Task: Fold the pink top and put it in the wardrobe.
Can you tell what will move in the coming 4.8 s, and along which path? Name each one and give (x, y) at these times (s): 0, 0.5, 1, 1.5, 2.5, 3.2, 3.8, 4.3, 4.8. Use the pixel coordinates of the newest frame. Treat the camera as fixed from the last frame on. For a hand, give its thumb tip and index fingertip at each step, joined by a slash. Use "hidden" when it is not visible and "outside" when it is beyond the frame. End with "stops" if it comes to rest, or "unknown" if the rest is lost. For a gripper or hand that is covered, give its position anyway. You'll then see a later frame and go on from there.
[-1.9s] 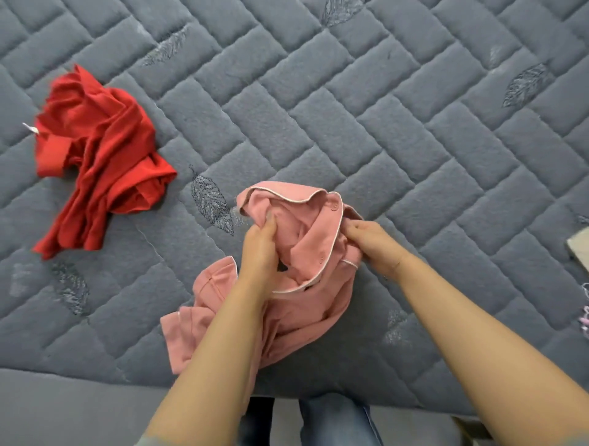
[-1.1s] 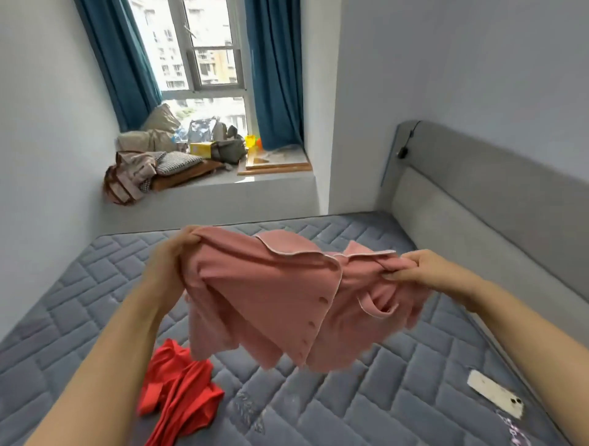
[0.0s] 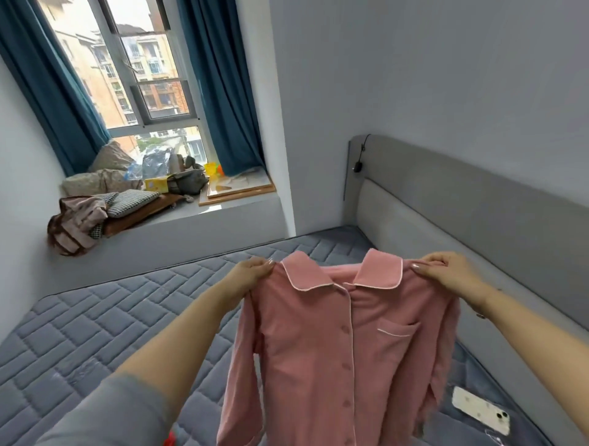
pink pajama top: (341, 359) (331, 306) (314, 432) outside outside outside outside outside outside
left hand: (275, 266)/(277, 274) (265, 303)/(262, 304) outside outside outside outside outside outside outside
right hand: (410, 267)/(413, 270) (386, 311)/(386, 309) outside outside outside (363, 436)/(362, 440) (389, 445)/(392, 445) (363, 408)/(365, 410) outside

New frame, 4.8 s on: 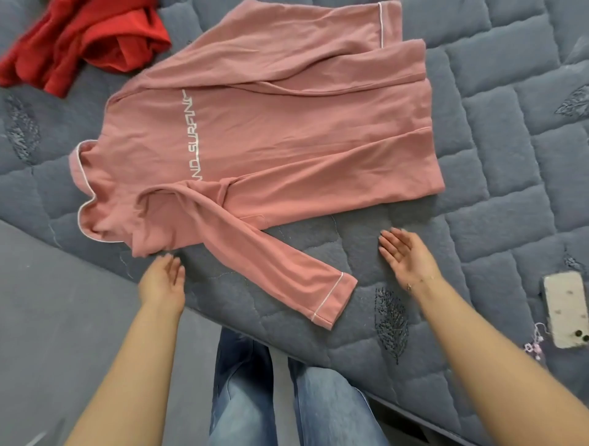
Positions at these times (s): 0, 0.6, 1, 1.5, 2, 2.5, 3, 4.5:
pink pajama top: (267, 147) (273, 153) (280, 197) (282, 197) (260, 204) (260, 199) (274, 192) (282, 196)
left hand: (171, 253)/(173, 247) (140, 235)/(144, 237) (140, 277)/(148, 272) (192, 285)/(192, 288) (166, 218)/(195, 247) (182, 258)/(176, 245) (200, 222)/(206, 234) (166, 279)/(170, 278)
right hand: (400, 229)/(390, 230) (420, 193)/(417, 191) (421, 259)/(415, 257) (315, 309)/(311, 301) (372, 279)/(337, 241) (415, 245)/(411, 243) (369, 238)/(371, 238) (393, 251)/(389, 249)

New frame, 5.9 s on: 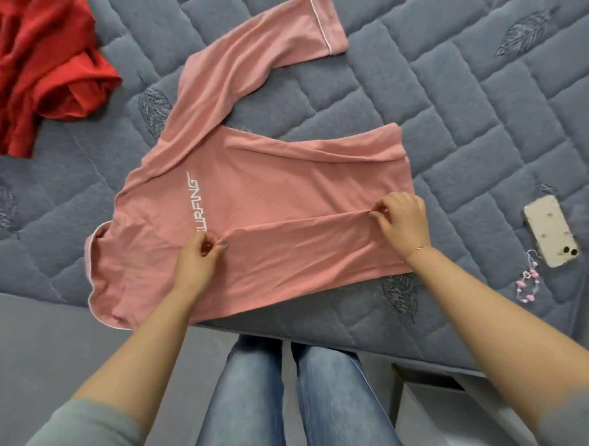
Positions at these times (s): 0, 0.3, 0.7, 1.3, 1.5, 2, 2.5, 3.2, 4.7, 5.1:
pink pajama top: (262, 216) (264, 210) (274, 199) (266, 227) (266, 225) (261, 231) (239, 243) (227, 261) (246, 249) (261, 244)
left hand: (224, 245)/(217, 249) (234, 197)/(229, 184) (239, 136)/(232, 134) (263, 227)/(270, 221) (227, 167)/(224, 151) (217, 205)/(217, 194) (184, 274)/(181, 260) (139, 262)/(154, 248) (152, 207)/(149, 194) (249, 241)/(240, 211)
right hand: (372, 215)/(378, 214) (370, 164)/(370, 168) (394, 141)/(397, 140) (405, 210)/(427, 188) (356, 171)/(351, 157) (287, 64)/(279, 67) (370, 185)/(349, 169) (353, 351)/(350, 345) (323, 227)/(326, 201) (358, 220)/(374, 187)

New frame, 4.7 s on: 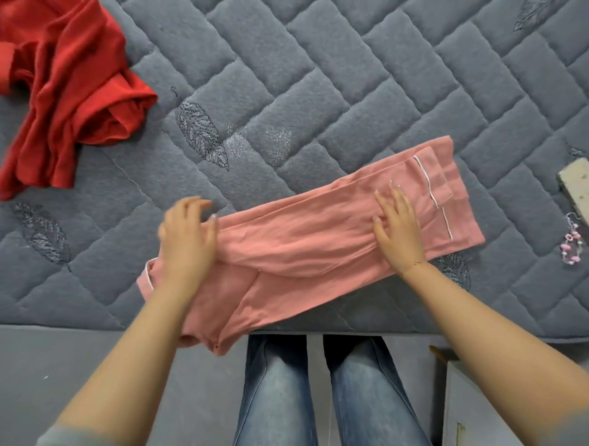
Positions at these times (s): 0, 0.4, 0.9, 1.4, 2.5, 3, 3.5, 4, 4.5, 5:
pink pajama top: (308, 248) (313, 243) (315, 242) (328, 241) (256, 259) (252, 267) (245, 266) stops
left hand: (212, 219)/(206, 206) (304, 241)/(290, 212) (389, 238)/(389, 196) (406, 226)/(420, 191) (211, 247)/(253, 236) (231, 262)/(221, 257) (171, 274)/(197, 268) (199, 222)/(177, 208) (170, 253)/(173, 241) (119, 251)/(118, 238)
right hand: (377, 216)/(377, 191) (407, 205)/(418, 171) (444, 192)/(457, 186) (461, 194)/(469, 198) (257, 244)/(244, 254) (270, 227)/(277, 224) (237, 305)/(215, 283) (281, 274)/(273, 244) (283, 276)/(276, 242) (285, 275)/(277, 241)

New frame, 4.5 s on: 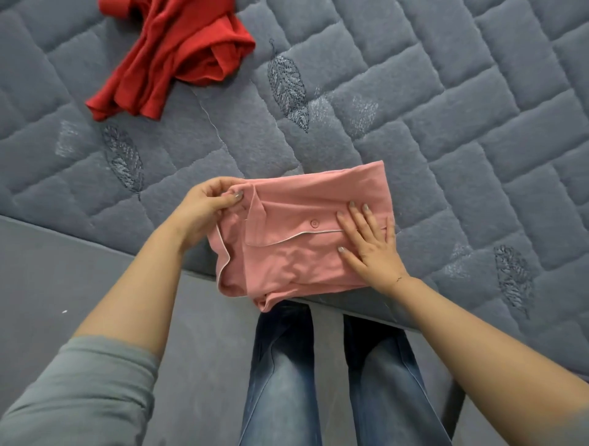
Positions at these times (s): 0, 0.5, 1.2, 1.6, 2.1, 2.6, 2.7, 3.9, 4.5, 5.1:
pink pajama top: (304, 233) (302, 232) (300, 236) (302, 236) (304, 230) (303, 218) (313, 205) (479, 154) hidden hidden
left hand: (240, 199)/(247, 188) (194, 187)/(198, 172) (246, 226)/(240, 226) (241, 245)/(212, 250) (236, 244)/(234, 239) (208, 245)/(207, 228) (242, 243)/(230, 220) (475, 84)/(460, 87) unknown
right hand: (342, 247)/(341, 212) (342, 249)/(342, 212) (336, 250)/(335, 215) (311, 292)/(307, 242) (252, 294)/(264, 241) (297, 228)/(302, 216) (329, 214)/(329, 200) (553, 109)/(537, 110) unknown

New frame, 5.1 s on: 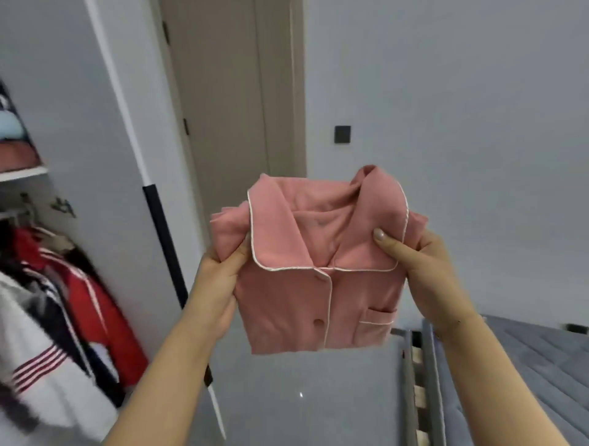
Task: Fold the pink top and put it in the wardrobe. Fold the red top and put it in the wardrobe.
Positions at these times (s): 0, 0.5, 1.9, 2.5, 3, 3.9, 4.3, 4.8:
pink pajama top: (319, 267) (31, 237) outside outside outside hidden hidden hidden
left hand: (254, 236)/(259, 226) outside outside outside outside (117, 212)/(123, 196) (344, 270)/(352, 259) (504, 356)/(519, 357)
right hand: (376, 236)/(369, 226) (82, 154)/(80, 149) outside outside outside (168, 205)/(152, 194) (388, 278)/(378, 264) (566, 420)/(559, 404)

